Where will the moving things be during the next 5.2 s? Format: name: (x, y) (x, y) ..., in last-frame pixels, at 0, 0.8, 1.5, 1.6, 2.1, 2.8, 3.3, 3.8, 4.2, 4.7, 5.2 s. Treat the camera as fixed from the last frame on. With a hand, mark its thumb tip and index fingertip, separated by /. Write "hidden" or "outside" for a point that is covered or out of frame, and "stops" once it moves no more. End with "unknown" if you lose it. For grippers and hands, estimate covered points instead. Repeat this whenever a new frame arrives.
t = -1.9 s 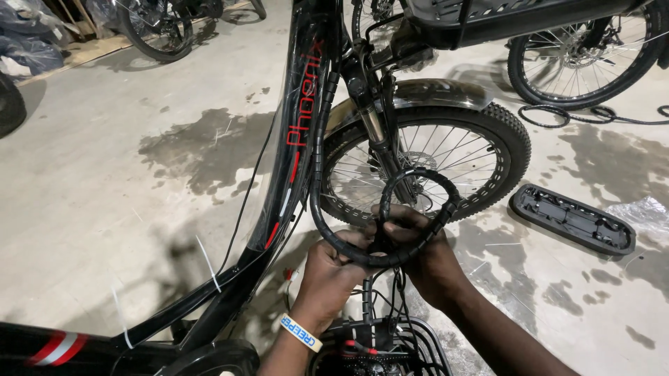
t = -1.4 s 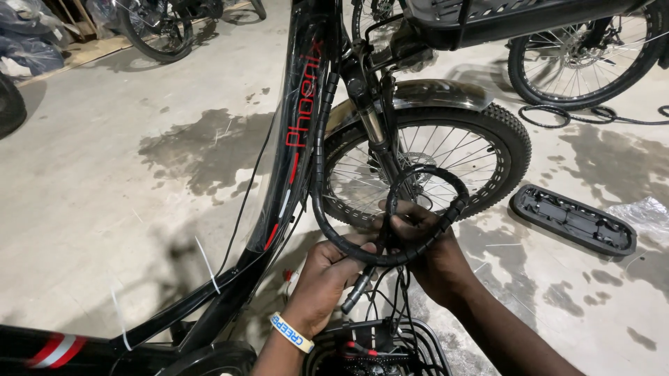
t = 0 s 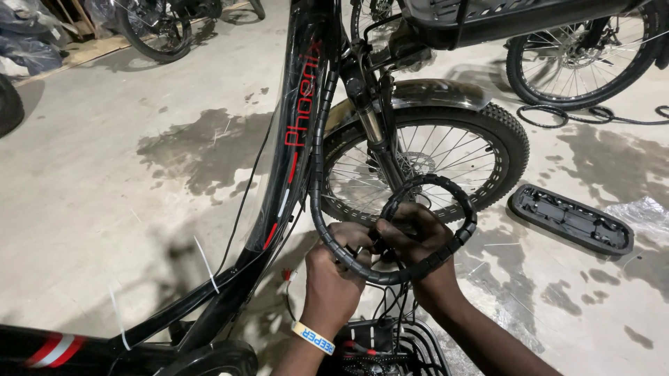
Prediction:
black spiral-wrapped cable bundle: (395, 273) (395, 256) (377, 271) (370, 263) (365, 267) (381, 282) (369, 277) (361, 276) (365, 280) (371, 281) (355, 270)
left hand: (365, 251)/(373, 244) (361, 247)/(366, 236) (369, 239)/(370, 232) (362, 238)/(369, 238) (360, 257)/(368, 246) (375, 262)/(373, 243) (360, 256)/(363, 240) (362, 249)/(358, 235) (332, 223)/(355, 235) (366, 244)/(373, 235) (362, 240)/(360, 233)
right hand: (380, 224)/(394, 221) (383, 229)/(392, 220) (375, 242)/(387, 222) (375, 241)/(385, 225) (371, 236)/(379, 235) (387, 244)/(381, 238) (379, 246)/(373, 230) (369, 247)/(359, 229) (368, 249)/(368, 228) (385, 240)/(383, 227) (368, 241)/(360, 218)

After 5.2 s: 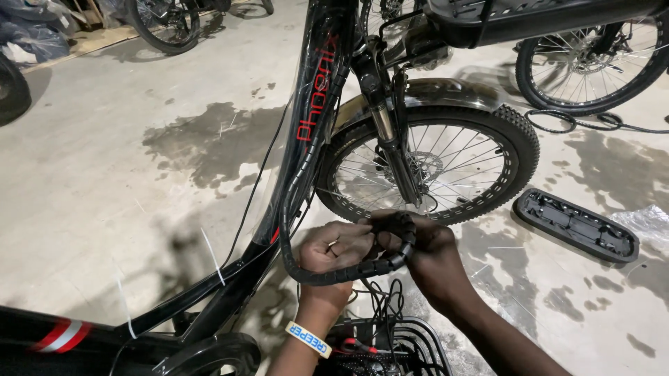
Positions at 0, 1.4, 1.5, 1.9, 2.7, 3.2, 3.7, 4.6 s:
black spiral-wrapped cable bundle: (364, 267) (364, 247) (361, 246) (354, 249) (359, 250) (371, 254) (373, 255) (372, 263)
left hand: (371, 237)/(369, 230) (371, 238)/(369, 226) (374, 241)/(368, 226) (358, 233)/(354, 224) (369, 243)/(378, 234) (377, 257)/(374, 253) (371, 262)/(372, 264) (365, 265)/(377, 259)
right hand: (377, 238)/(370, 215) (384, 271)/(384, 260) (386, 270)/(382, 249) (389, 279)/(386, 256) (385, 265)/(386, 262) (393, 266)/(385, 255) (402, 270)/(389, 260) (373, 276)/(369, 270)

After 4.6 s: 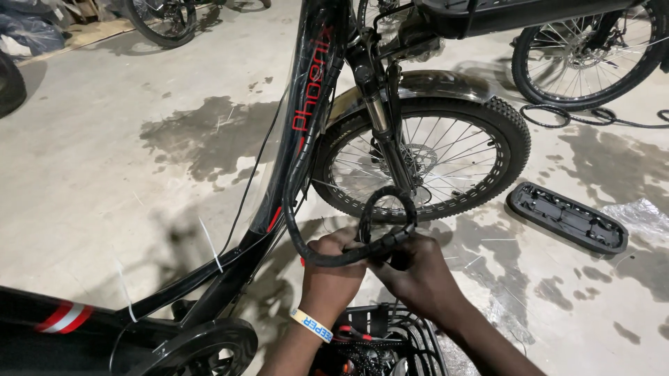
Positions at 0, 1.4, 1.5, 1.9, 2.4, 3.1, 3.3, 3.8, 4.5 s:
black spiral-wrapped cable bundle: (366, 249) (385, 276) (380, 268) (363, 268) (380, 277) (384, 247) (385, 250) (376, 244) (353, 228)
left hand: (359, 251)/(370, 246) (371, 269)/(386, 242) (375, 279)/(391, 257) (373, 266)/(379, 260) (374, 278)/(380, 289) (402, 259)/(402, 247) (401, 253)/(404, 235) (376, 241)/(374, 235) (378, 247)/(388, 245)
right hand: (366, 260)/(363, 255) (389, 252)/(390, 242) (389, 249)/(390, 238) (381, 258)/(377, 245) (403, 240)/(402, 225) (405, 241)/(408, 230) (398, 237)/(402, 225) (386, 239)/(379, 230) (394, 233)/(398, 233)

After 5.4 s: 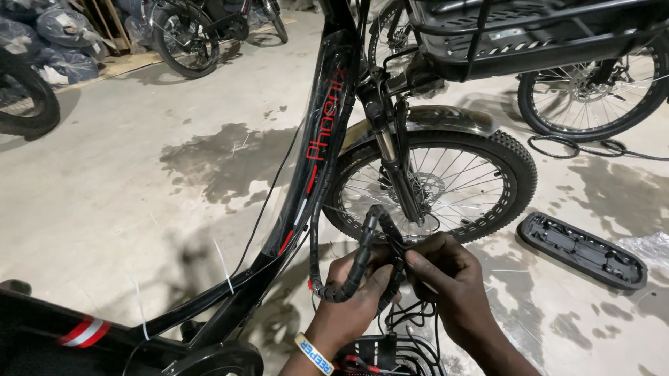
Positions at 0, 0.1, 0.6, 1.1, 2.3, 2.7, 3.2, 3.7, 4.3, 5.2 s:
black spiral-wrapped cable bundle: (363, 255) (351, 256) (359, 251) (358, 251) (358, 248) (352, 246) (352, 252) (349, 245) (349, 245) (337, 240)
left hand: (393, 264)/(403, 257) (386, 261)/(401, 260) (384, 257)/(387, 251) (381, 281)/(381, 262) (386, 271)/(397, 261) (387, 267)/(385, 264) (393, 276)/(386, 266) (394, 283)/(391, 268) (381, 268)/(364, 279) (382, 250)/(356, 241)
right hand: (409, 256)/(422, 265) (404, 259)/(416, 265) (398, 258)/(407, 265) (392, 278)/(389, 269) (402, 253)/(395, 235) (399, 253)/(395, 233) (395, 259)/(396, 244) (404, 254)/(404, 242) (388, 261)/(390, 258) (394, 254)/(392, 260)

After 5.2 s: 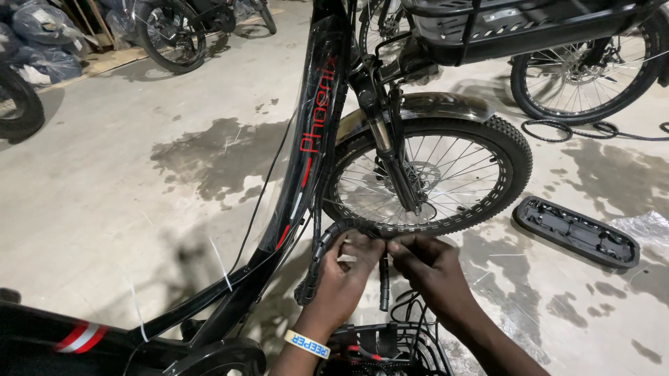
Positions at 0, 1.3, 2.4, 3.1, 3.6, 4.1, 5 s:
black spiral-wrapped cable bundle: (332, 235) (336, 223) (338, 221) (343, 226) (335, 231) (334, 240) (335, 240)
left hand: (379, 243)/(352, 234) (361, 237)/(338, 237) (380, 247)/(375, 258) (383, 250)/(352, 235) (375, 257)/(380, 253) (368, 266)/(355, 273) (362, 259)/(363, 268)
right hand: (390, 247)/(389, 252) (371, 268)/(375, 282) (387, 251)/(380, 256) (387, 256)/(384, 255) (385, 259)/(379, 254) (385, 265)/(382, 263) (381, 265)/(373, 258)

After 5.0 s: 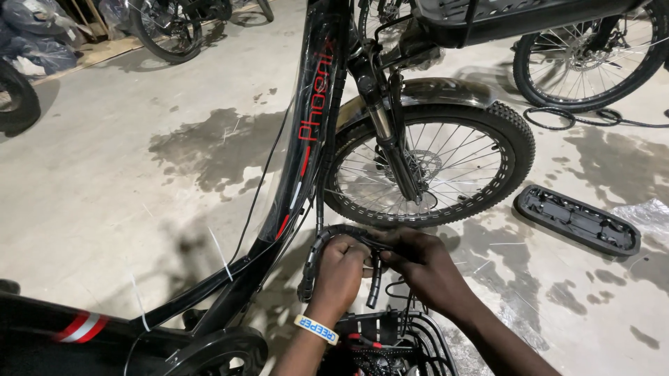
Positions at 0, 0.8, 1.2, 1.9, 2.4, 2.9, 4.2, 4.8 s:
black spiral-wrapped cable bundle: (334, 231) (342, 222) (338, 223) (359, 271) (354, 259) (367, 276) (338, 240) (341, 233)
left hand: (363, 250)/(364, 259) (368, 242)/(368, 240) (387, 262)/(381, 247) (379, 271)/(379, 235) (382, 269)/(370, 276) (384, 279)/(382, 252) (373, 256)/(387, 252) (374, 251)/(372, 264)
right hand: (382, 256)/(374, 249) (389, 240)/(396, 243) (390, 242)/(398, 237) (390, 268)/(386, 272) (387, 260)/(393, 259) (392, 263)/(396, 256) (380, 262)/(385, 238) (383, 263)/(384, 241)

